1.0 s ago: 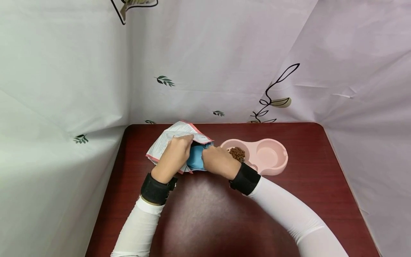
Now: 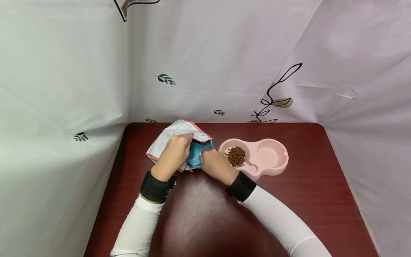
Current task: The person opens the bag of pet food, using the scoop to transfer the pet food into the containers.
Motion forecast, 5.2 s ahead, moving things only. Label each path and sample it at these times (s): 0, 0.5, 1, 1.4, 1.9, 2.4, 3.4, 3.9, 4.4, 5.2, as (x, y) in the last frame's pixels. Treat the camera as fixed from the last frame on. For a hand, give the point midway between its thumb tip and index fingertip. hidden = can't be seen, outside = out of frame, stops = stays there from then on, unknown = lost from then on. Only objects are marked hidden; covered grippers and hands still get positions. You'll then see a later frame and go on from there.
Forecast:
blue plastic scoop: (195, 156) (195, 156) (195, 154) (195, 151) (196, 151) (202, 153) (260, 155) (280, 154) (286, 157) (288, 157)
right hand: (203, 159) (201, 159) (201, 159) (204, 158) (206, 159) (215, 161) (277, 167) (298, 165) (304, 165) (304, 163)

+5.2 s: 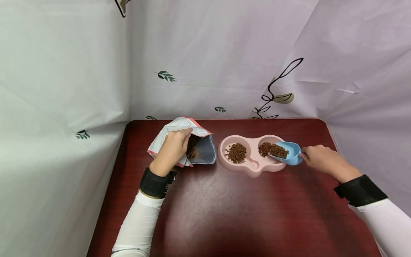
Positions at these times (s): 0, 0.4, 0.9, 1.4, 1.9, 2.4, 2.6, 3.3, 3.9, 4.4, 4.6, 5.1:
blue plastic scoop: (289, 153) (289, 150) (289, 146) (288, 138) (296, 137) (300, 142) stops
red and white pet food bag: (181, 141) (181, 142) (181, 141) (181, 142) (181, 142) (182, 142) (182, 142) (182, 142) (182, 142) (181, 143) (184, 144) (190, 150)
right hand: (305, 159) (306, 156) (307, 155) (306, 150) (305, 152) (304, 154) (304, 154) (301, 156) (307, 158) (305, 148) (279, 143) (220, 155)

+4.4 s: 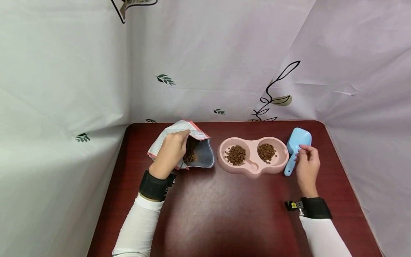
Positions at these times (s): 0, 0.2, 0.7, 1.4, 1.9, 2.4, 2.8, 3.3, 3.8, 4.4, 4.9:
red and white pet food bag: (180, 145) (183, 146) (190, 152) (190, 155) (189, 161) (187, 159) (191, 170) (199, 177) (218, 175) (218, 169) (218, 168)
left hand: (190, 133) (190, 134) (194, 136) (189, 166) (181, 169) (175, 169) (166, 166) (174, 161) (195, 154) (199, 143) (198, 140)
right hand: (304, 149) (278, 144) (219, 157) (214, 164) (218, 163) (212, 152) (216, 158) (231, 165) (254, 162) (250, 151) (252, 149)

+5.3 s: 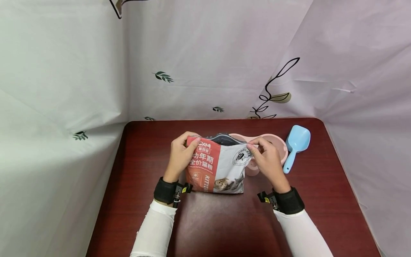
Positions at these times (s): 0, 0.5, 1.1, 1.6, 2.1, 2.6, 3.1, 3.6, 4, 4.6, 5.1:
left hand: (200, 138) (198, 139) (199, 137) (210, 140) (211, 143) (214, 143) (214, 143) (213, 142) (214, 143) (220, 145) (223, 147)

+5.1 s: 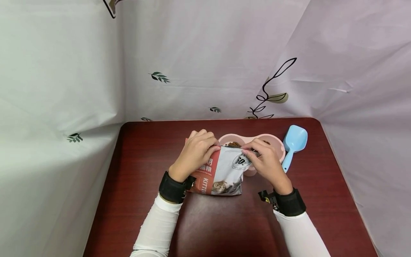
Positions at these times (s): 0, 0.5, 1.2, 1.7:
left hand: (221, 148) (227, 150) (235, 152) (236, 152)

